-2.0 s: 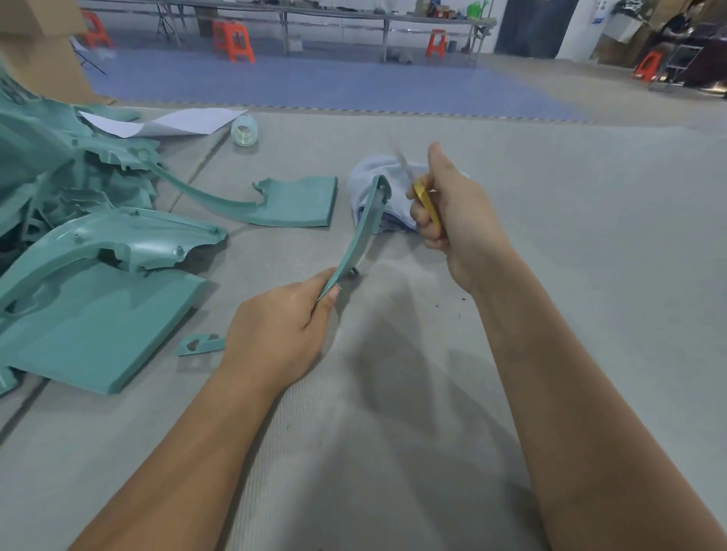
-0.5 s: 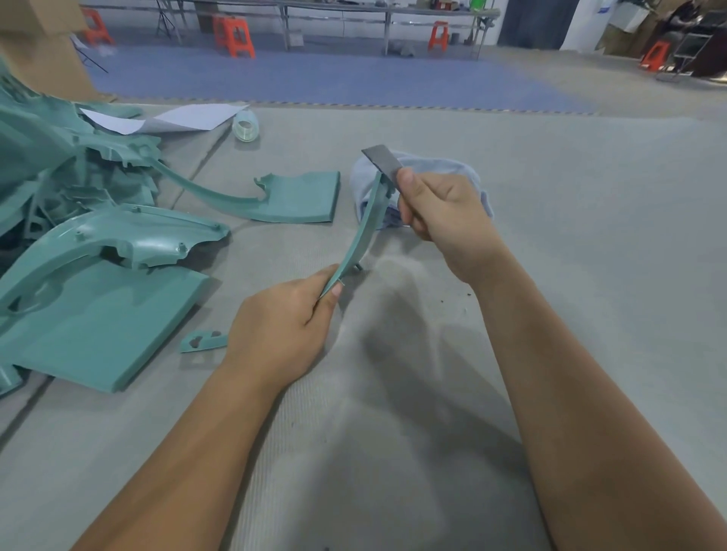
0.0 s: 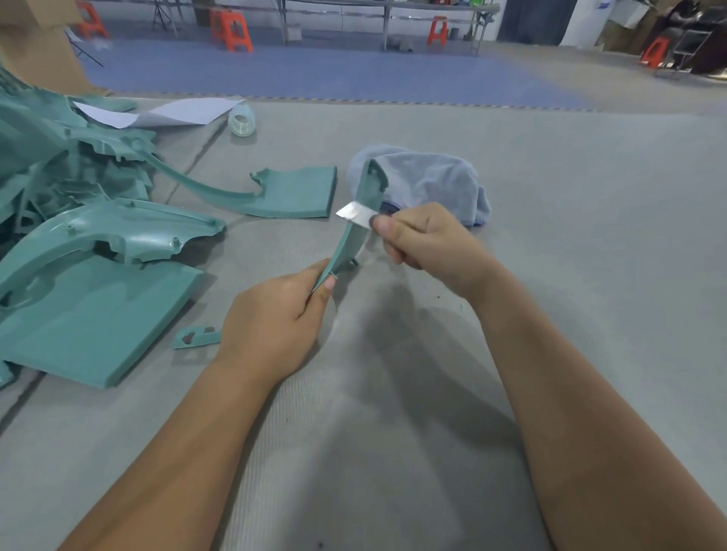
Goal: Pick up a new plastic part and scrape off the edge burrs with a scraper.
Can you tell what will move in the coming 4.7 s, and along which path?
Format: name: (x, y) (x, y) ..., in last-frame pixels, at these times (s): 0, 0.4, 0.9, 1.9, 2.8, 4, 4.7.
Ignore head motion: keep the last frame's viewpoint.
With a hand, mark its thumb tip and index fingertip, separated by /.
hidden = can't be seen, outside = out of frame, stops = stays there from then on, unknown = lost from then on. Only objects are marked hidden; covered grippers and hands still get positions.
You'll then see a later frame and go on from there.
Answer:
teal plastic panel with curved arm: (353, 234) (357, 225) (353, 232) (359, 226) (346, 223) (377, 206) (403, 170)
yellow-handled scraper knife: (366, 218) (374, 172) (356, 216) (371, 192) (416, 263) (455, 169) (534, 158)
left hand: (325, 273)/(336, 255) (325, 275)/(337, 256) (326, 275)/(336, 254) (327, 274)/(337, 253) (336, 277)/(320, 237) (322, 244)/(343, 264) (345, 243)/(343, 204)
right hand: (377, 214)/(402, 256) (386, 175)/(396, 222) (368, 214)/(394, 255) (377, 200)/(394, 248) (413, 258)/(424, 269) (449, 166)/(412, 172) (488, 136)/(484, 139)

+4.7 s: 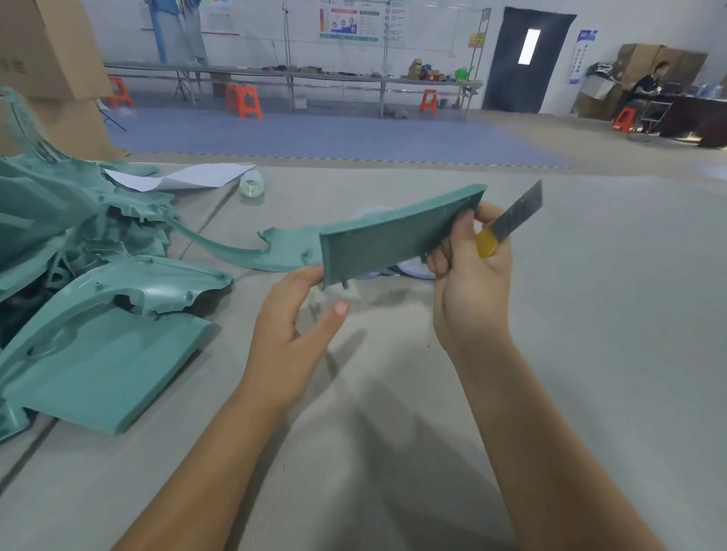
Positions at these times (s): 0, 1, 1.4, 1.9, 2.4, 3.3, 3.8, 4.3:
teal plastic panel with curved arm: (392, 239) (299, 244) (317, 243) (302, 210) (265, 210) (249, 198) (350, 261) (346, 268)
yellow-handled scraper knife: (500, 229) (279, 302) (284, 292) (295, 256) (251, 278) (335, 200) (400, 247) (406, 255)
left hand: (342, 299)/(341, 265) (297, 279)/(291, 259) (305, 285)/(316, 258) (282, 254)/(292, 235) (286, 276)/(294, 268) (243, 236)/(239, 222) (338, 261)/(336, 262) (322, 269)/(333, 258)
right hand: (461, 211)/(458, 213) (290, 298)/(309, 325) (294, 291)/(304, 316) (309, 258)/(322, 286) (249, 268)/(271, 289) (319, 213)/(337, 242) (408, 238)/(396, 256) (404, 256)/(393, 271)

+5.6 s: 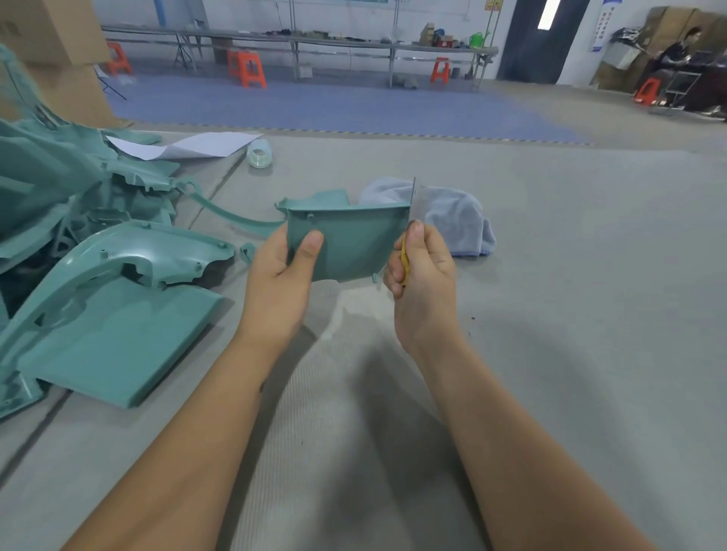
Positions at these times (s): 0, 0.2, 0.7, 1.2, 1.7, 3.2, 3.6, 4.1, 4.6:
teal plastic panel with curved arm: (350, 241) (351, 245) (392, 234) (358, 237) (357, 233) (365, 220) (391, 214) stops
yellow-handled scraper knife: (411, 225) (386, 218) (348, 223) (423, 215) (423, 212) (400, 206) (340, 219) (343, 219) (347, 224)
left hand: (317, 232)/(333, 218) (329, 234)/(343, 227) (337, 242)/(350, 254) (320, 229)/(339, 224) (318, 225)/(339, 219) (332, 224)/(350, 212) (349, 234)/(358, 249) (352, 236)/(356, 253) (356, 233)/(364, 240)
right hand: (407, 228)/(399, 252) (386, 227)/(377, 258) (354, 236)/(351, 264) (419, 223)/(403, 248) (422, 217)/(404, 243) (402, 212)/(394, 234) (351, 226)/(353, 259) (352, 226)/(334, 253) (356, 228)/(340, 249)

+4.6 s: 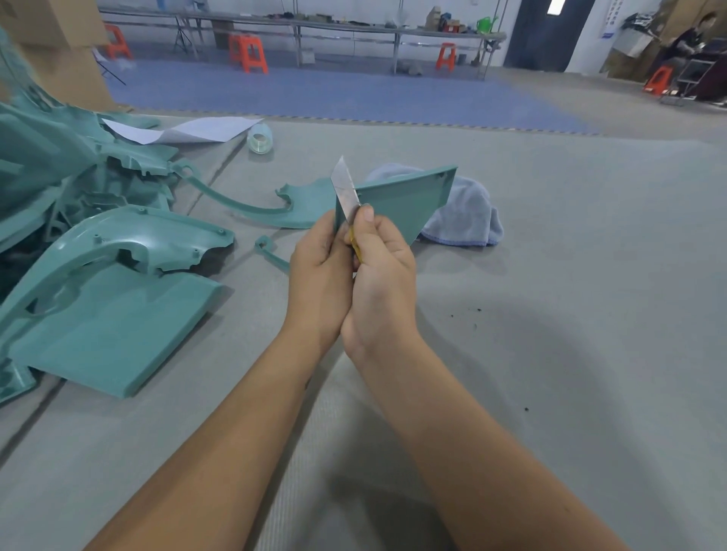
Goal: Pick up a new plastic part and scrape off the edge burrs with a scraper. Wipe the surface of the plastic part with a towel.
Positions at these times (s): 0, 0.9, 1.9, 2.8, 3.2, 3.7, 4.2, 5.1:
teal plastic panel with curved arm: (398, 202) (378, 207) (388, 314) (256, 163) (256, 168) (324, 150) (298, 185) (334, 211)
yellow-handled scraper knife: (350, 209) (429, 194) (477, 283) stops
light blue towel: (460, 211) (460, 211) (425, 202) (453, 248) (455, 248) (464, 251) (448, 248) (444, 236)
left hand: (359, 219)/(368, 226) (339, 216)/(359, 206) (376, 310)/(357, 248) (305, 205)/(315, 199) (307, 217)/(301, 220) (344, 230)/(336, 241) (326, 268)/(329, 251) (338, 279)/(333, 281)
right hand: (360, 214)/(343, 235) (434, 198)/(424, 213) (462, 235)/(476, 228) (348, 233)/(353, 240) (337, 265)/(329, 254) (370, 231)/(366, 222) (337, 248)/(350, 238) (470, 207)/(455, 210)

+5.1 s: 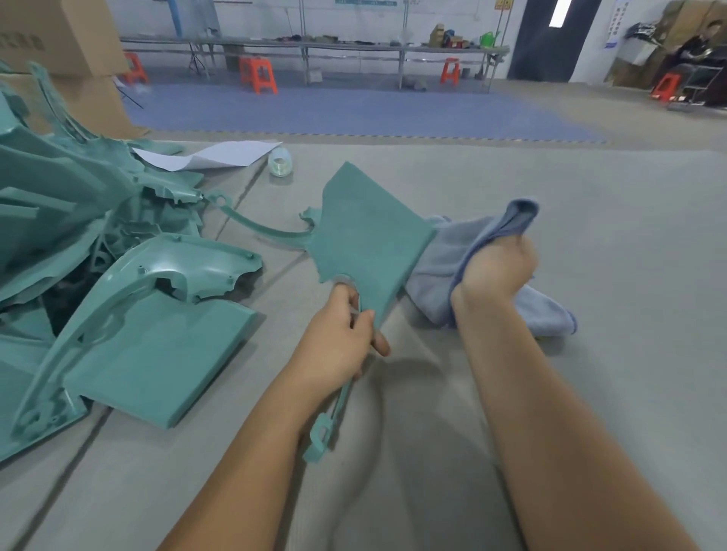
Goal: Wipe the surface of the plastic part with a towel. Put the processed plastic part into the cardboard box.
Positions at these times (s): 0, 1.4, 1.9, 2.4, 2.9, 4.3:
teal plastic panel with curved arm: (363, 239) (322, 223) (379, 236) (323, 218) (448, 263) outside
light blue towel: (471, 261) hidden (489, 280) (492, 262) (557, 274) (557, 274)
left hand: (368, 305)/(364, 306) (345, 277)/(341, 277) (389, 300)/(385, 299) (340, 290)/(337, 279) (416, 341)/(418, 329) outside

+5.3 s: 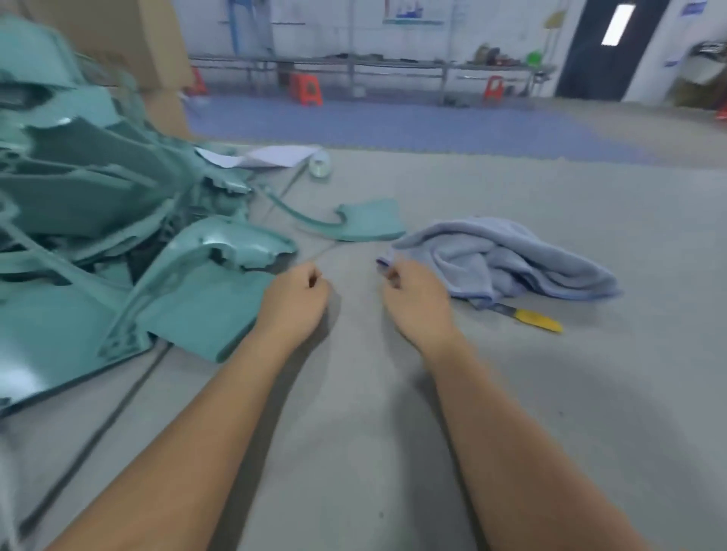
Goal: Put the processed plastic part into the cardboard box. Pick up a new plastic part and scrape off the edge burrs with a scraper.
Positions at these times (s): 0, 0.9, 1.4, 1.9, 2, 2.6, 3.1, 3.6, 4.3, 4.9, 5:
yellow-handled scraper knife: (525, 316) (525, 316) (499, 299) (475, 283) (464, 265) (444, 264) (428, 279) (403, 272) (444, 262) (438, 264) (436, 266)
light blue towel: (500, 261) (549, 232) (532, 239) stops
teal plastic panel with curved arm: (363, 223) (360, 210) (429, 243) (369, 227) (376, 219) (370, 223) (360, 211) (408, 216) (436, 231) (427, 234) (427, 235)
left hand: (321, 279)/(318, 292) (305, 245)/(307, 241) (355, 280)/(354, 279) (353, 275)/(362, 288) (365, 276)/(376, 285) (371, 276)/(386, 282) (357, 262)/(371, 276) (378, 277)/(372, 302) (376, 289)/(365, 313) (365, 293)/(353, 316) (361, 296)/(350, 318)
right hand: (387, 282)/(385, 284) (546, 264)/(566, 254) (497, 290)/(488, 277) (493, 304)/(489, 306) (474, 278)/(474, 275) (440, 254)/(427, 261) (424, 261)/(405, 275) (409, 269)/(405, 287) (450, 254)/(447, 272) (450, 254)/(443, 273) (448, 254)/(439, 273)

